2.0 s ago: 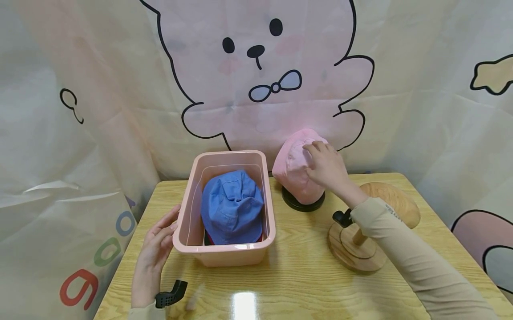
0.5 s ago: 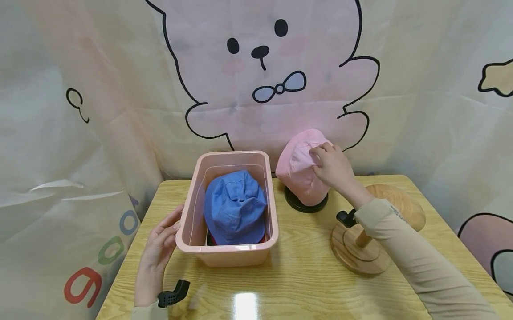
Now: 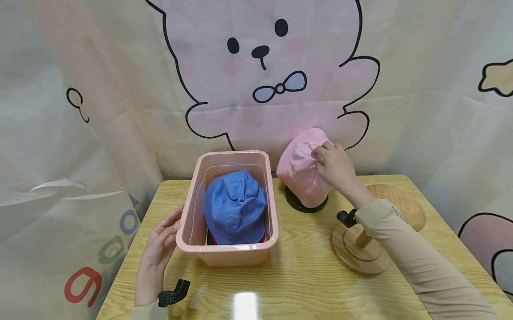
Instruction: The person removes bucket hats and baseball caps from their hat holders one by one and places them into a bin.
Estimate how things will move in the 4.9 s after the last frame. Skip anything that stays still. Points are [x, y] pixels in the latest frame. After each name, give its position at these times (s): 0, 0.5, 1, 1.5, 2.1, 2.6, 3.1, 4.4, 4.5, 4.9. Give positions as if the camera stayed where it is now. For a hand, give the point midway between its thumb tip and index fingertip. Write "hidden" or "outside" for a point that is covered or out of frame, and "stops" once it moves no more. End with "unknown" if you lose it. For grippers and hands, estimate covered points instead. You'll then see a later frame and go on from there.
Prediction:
pink bucket hat: [305, 165] [307, 165] [307, 168] [306, 171] [304, 169] [307, 165] [316, 159] [316, 165] [316, 166] [314, 169]
right hand: [320, 160] [324, 159] [325, 154] [324, 147] [321, 135] [329, 130] [342, 124] [342, 124] [341, 125] [340, 128]

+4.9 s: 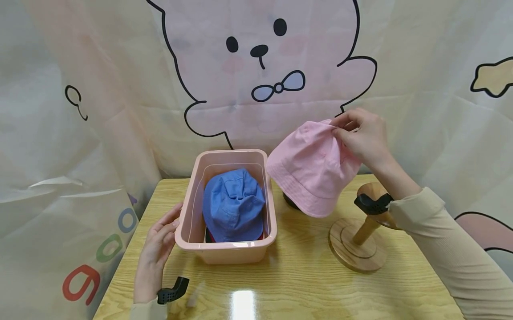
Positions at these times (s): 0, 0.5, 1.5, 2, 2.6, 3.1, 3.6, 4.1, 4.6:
pink bucket hat: [313, 167] [305, 170] [260, 175] [239, 175] [233, 180] [233, 190] [233, 199] stops
right hand: [338, 126] [330, 127] [281, 127] [257, 128] [246, 137] [245, 153] [233, 165] [228, 173] [240, 185]

